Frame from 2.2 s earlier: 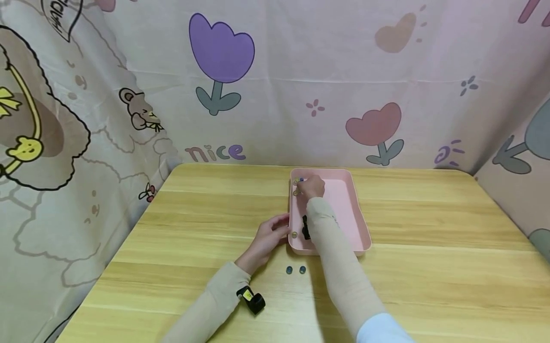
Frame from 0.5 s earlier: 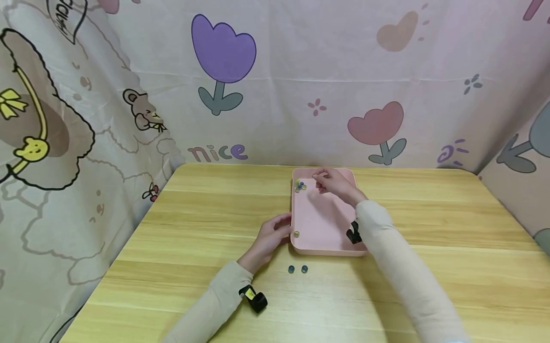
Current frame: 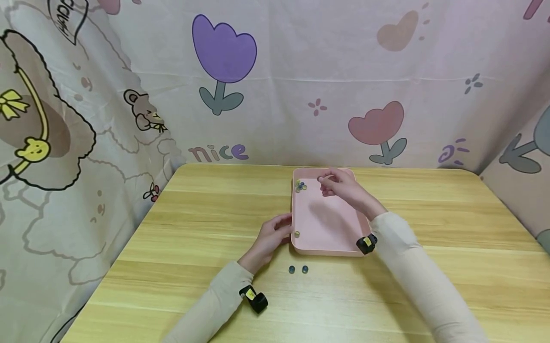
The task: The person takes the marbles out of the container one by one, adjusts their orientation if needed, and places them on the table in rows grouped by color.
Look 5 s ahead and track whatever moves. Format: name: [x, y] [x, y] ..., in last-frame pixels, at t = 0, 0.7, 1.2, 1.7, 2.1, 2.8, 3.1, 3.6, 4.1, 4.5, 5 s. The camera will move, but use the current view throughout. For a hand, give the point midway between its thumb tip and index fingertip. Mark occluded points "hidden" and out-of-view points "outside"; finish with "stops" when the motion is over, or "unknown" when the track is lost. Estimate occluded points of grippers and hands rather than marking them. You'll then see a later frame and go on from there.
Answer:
dark blue-green glass marble: [320, 178] [322, 194] [327, 200] [325, 209] [324, 218] [319, 229] [316, 234] [315, 246] [314, 255] [318, 267] [320, 270]
right hand: [315, 180] [320, 197] [323, 203] [322, 213] [320, 221] [316, 234] [312, 241] [311, 251] [311, 260] [314, 273] [315, 277]

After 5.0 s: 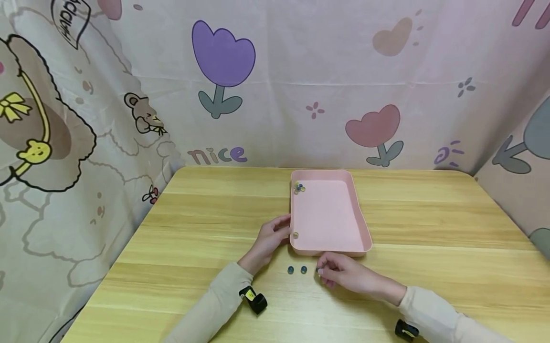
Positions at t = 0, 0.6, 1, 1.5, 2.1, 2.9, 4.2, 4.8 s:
right hand: [314, 276] [312, 276] [311, 276] [309, 274] [309, 275] [309, 276] [322, 276] [327, 275]

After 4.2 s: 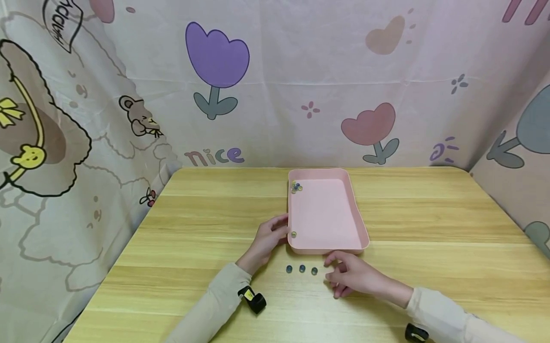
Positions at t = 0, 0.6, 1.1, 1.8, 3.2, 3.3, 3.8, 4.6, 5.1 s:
right hand: [320, 275] [324, 273] [330, 258] [331, 234] [318, 189] [316, 187] [308, 179] [303, 175] [294, 183]

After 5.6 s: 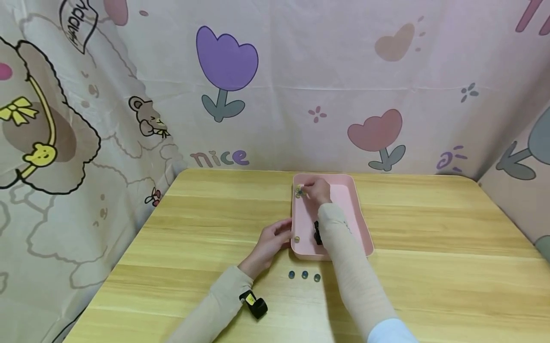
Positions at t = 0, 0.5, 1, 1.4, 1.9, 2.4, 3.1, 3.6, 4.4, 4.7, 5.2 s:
blue glass marble: [303, 189] [303, 189] [303, 190] [303, 187] [313, 176] [321, 172] [324, 177] [326, 183] [334, 205] [337, 218] [337, 248]
right hand: [298, 189] [298, 190] [297, 191] [299, 187] [307, 177] [316, 171] [318, 178] [320, 185] [330, 210] [332, 224] [332, 252]

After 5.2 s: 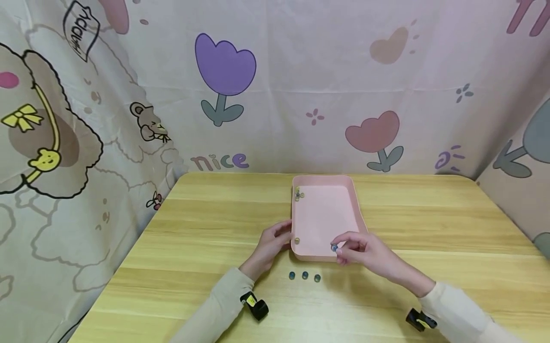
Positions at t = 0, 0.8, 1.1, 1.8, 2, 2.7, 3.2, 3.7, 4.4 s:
blue glass marble: [334, 247] [334, 279] [332, 276] stops
right hand: [331, 251] [331, 285] [329, 282] [326, 280] [326, 280] [324, 281] [325, 282] [327, 279] [337, 283]

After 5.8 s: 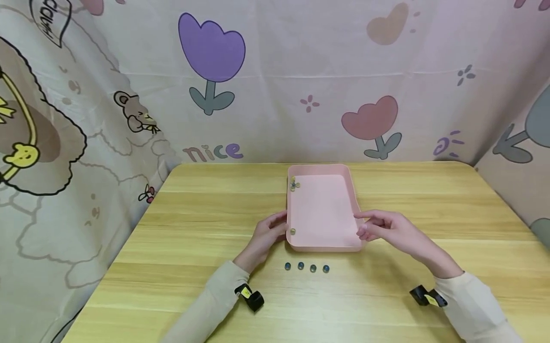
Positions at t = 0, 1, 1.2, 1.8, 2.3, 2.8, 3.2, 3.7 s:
right hand: [356, 224] [356, 218] [351, 219] [344, 206] [335, 190] [321, 176] [312, 172] [298, 178]

